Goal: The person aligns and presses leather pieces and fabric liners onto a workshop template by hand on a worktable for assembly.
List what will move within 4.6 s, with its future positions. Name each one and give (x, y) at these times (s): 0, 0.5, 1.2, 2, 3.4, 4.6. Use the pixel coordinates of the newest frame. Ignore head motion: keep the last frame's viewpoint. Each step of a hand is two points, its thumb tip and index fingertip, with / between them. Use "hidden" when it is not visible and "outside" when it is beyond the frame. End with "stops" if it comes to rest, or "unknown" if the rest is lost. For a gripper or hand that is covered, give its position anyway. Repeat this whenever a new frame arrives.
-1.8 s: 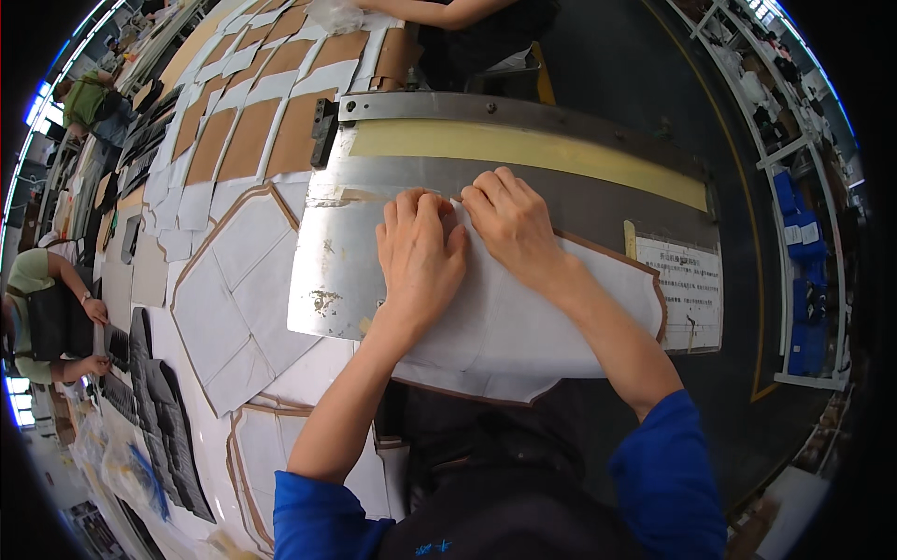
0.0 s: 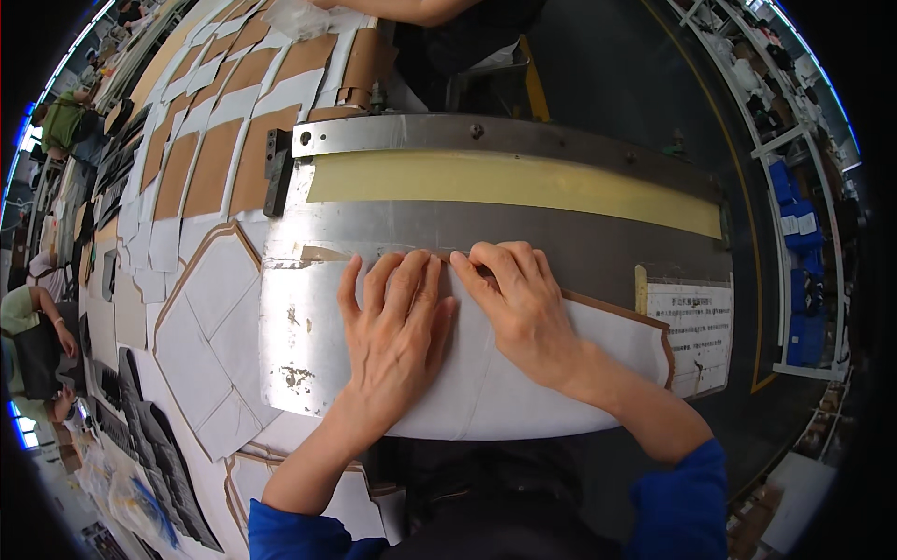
white-lined leather panel with brown edges: (491, 361) (490, 362) (492, 364) (503, 360) (507, 362) (525, 369)
left hand: (439, 305)/(433, 261) (438, 304)/(430, 260) (438, 304)/(426, 262) (423, 297)/(446, 247) (413, 315)/(465, 265) (476, 325)/(511, 297)
right hand: (479, 296)/(463, 255) (474, 295)/(455, 252) (467, 294)/(451, 257) (511, 287)/(502, 272) (566, 288)/(546, 277) (534, 296)/(540, 280)

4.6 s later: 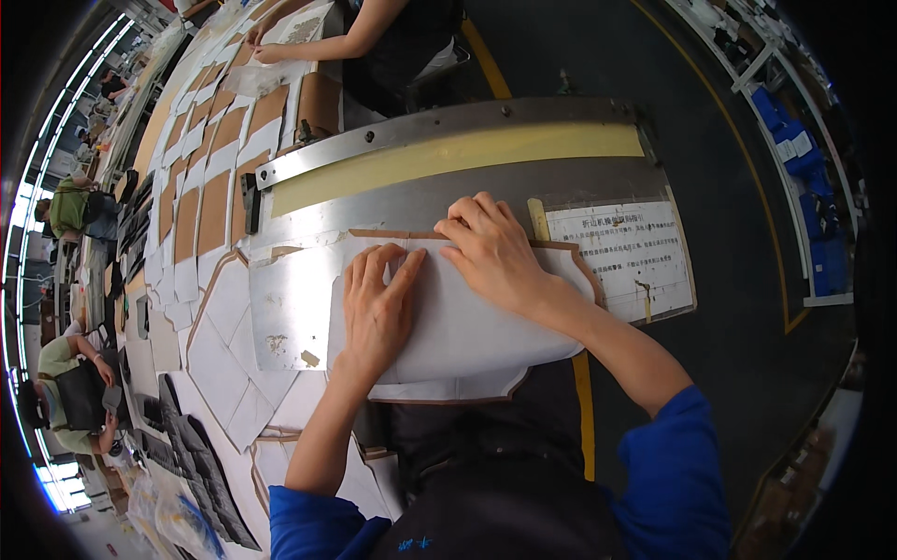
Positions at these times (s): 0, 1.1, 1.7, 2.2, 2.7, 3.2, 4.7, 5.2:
white-lined leather panel with brown edges: (451, 314) (453, 317) (451, 317) (453, 310) (439, 322) (436, 327) (429, 333) (433, 337)
left hand: (402, 282)/(419, 252) (413, 240)/(415, 236) (425, 275)/(428, 255) (431, 287)/(445, 252) (418, 312)/(436, 269) (422, 319)/(441, 279) (402, 309)/(419, 268) (418, 313)/(430, 268)
right hand: (447, 250)/(445, 235) (469, 221)/(461, 207) (438, 247)/(448, 233) (458, 223)/(456, 215) (451, 267)/(461, 259) (457, 278)/(468, 266) (456, 288)/(447, 271) (477, 281)/(473, 275)

